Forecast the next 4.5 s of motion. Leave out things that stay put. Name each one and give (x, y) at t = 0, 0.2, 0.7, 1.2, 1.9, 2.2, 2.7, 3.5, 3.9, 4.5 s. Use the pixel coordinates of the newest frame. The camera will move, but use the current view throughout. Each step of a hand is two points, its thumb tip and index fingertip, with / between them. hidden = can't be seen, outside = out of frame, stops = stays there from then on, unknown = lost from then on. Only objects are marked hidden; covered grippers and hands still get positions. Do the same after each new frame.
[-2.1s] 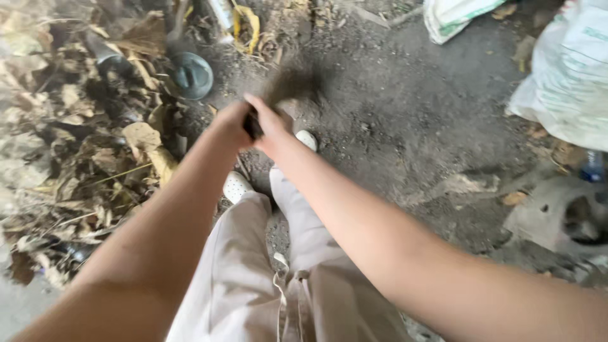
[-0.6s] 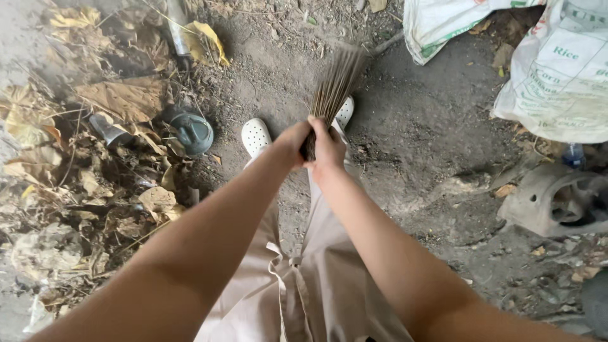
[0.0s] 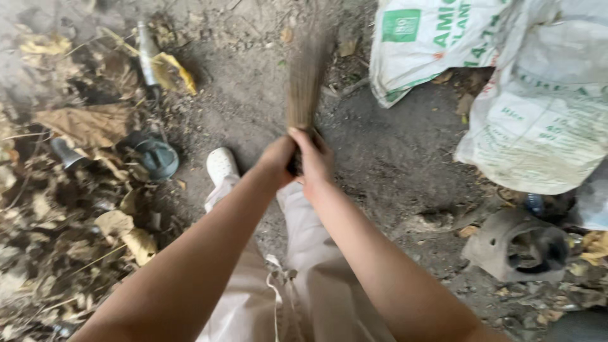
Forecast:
stick broom: (305, 93) (336, 93) (345, 70) outside outside outside outside outside outside outside
left hand: (300, 129)/(313, 136) (312, 109)/(321, 117) (337, 93)/(348, 103) (316, 40)/(323, 51) outside outside outside outside outside outside
right hand: (294, 129)/(299, 125) (310, 96)/(307, 105) (343, 87)/(340, 92) (332, 21)/(330, 29) outside outside outside outside outside outside

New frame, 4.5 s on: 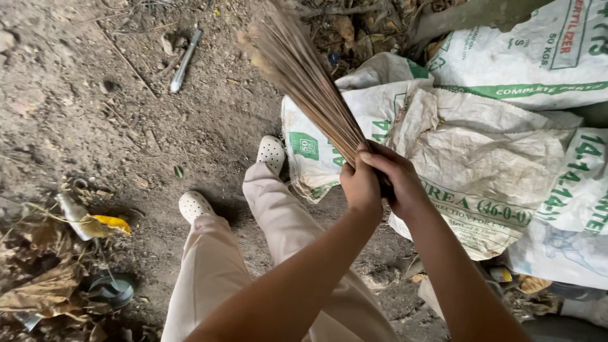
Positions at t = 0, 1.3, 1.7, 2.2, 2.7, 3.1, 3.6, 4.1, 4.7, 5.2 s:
stick broom: (325, 106) (288, 108) (297, 102) (317, 90) (182, 122) (282, 94) (24, 67) outside outside outside
left hand: (358, 147)/(366, 154) (296, 150)/(307, 155) (320, 143)/(324, 154) (324, 134)/(335, 147) (208, 151)/(223, 151) (280, 120)/(295, 127) (106, 91)/(138, 93) (257, 12)/(273, 19) outside/(368, 15) outside/(376, 11)
right hand: (367, 155)/(362, 144) (303, 160)/(303, 149) (327, 158)/(323, 150) (330, 140)/(331, 136) (213, 155)/(210, 150) (270, 131)/(276, 130) (102, 93)/(106, 88) outside/(231, 2) outside outside

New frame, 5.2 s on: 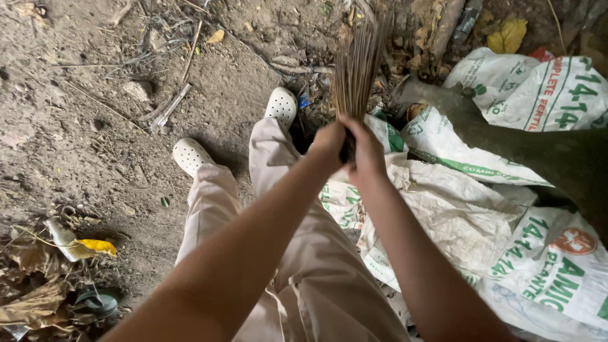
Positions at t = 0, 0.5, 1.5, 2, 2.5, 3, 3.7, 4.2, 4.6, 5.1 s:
stick broom: (354, 81) (407, 85) (394, 22) (388, 10) (308, 11) outside outside outside outside outside
left hand: (343, 118)/(352, 127) (385, 111)/(388, 125) (382, 78)/(389, 94) (375, 52)/(381, 70) (305, 53)/(321, 67) (383, 31)/(387, 58) outside/(434, 19) outside outside/(451, 23) outside
right hand: (344, 117)/(340, 115) (394, 117)/(385, 118) (397, 84)/(400, 70) (387, 56)/(388, 53) (320, 47)/(326, 46) (391, 22)/(387, 18) outside outside outside outside

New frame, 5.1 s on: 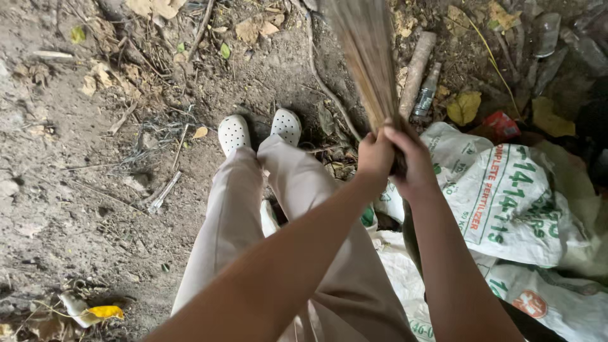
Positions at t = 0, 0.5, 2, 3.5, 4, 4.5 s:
stick broom: (373, 78) (350, 77) (123, 80) outside outside outside
left hand: (383, 126)/(389, 134) (372, 118)/(381, 125) (186, 126)/(220, 113) outside outside outside
right hand: (390, 133)/(388, 117) (383, 126)/(379, 115) (191, 146)/(185, 120) outside outside outside

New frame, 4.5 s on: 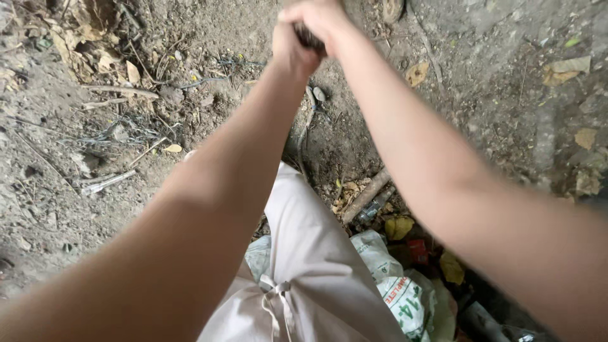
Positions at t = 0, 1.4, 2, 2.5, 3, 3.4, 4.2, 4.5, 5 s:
stick broom: (302, 27) outside outside outside outside outside (111, 23) (107, 1) outside
left hand: (292, 8)/(315, 4) outside outside outside outside outside (144, 67)/(173, 50) (118, 45)/(141, 37) outside
right hand: (282, 16)/(292, 5) outside outside outside outside outside (138, 58)/(133, 51) (99, 27)/(119, 40) outside

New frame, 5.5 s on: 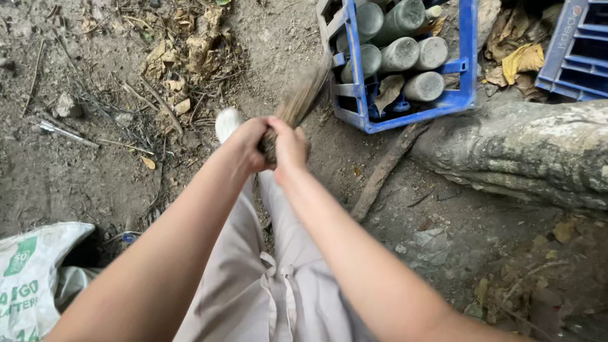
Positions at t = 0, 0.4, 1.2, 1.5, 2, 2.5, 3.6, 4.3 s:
stick broom: (293, 109) (237, 14) outside outside outside outside outside outside
left hand: (269, 118)/(286, 126) (239, 50)/(259, 54) outside outside outside outside outside outside
right hand: (269, 113)/(269, 115) (250, 43)/(243, 42) outside outside outside outside outside outside

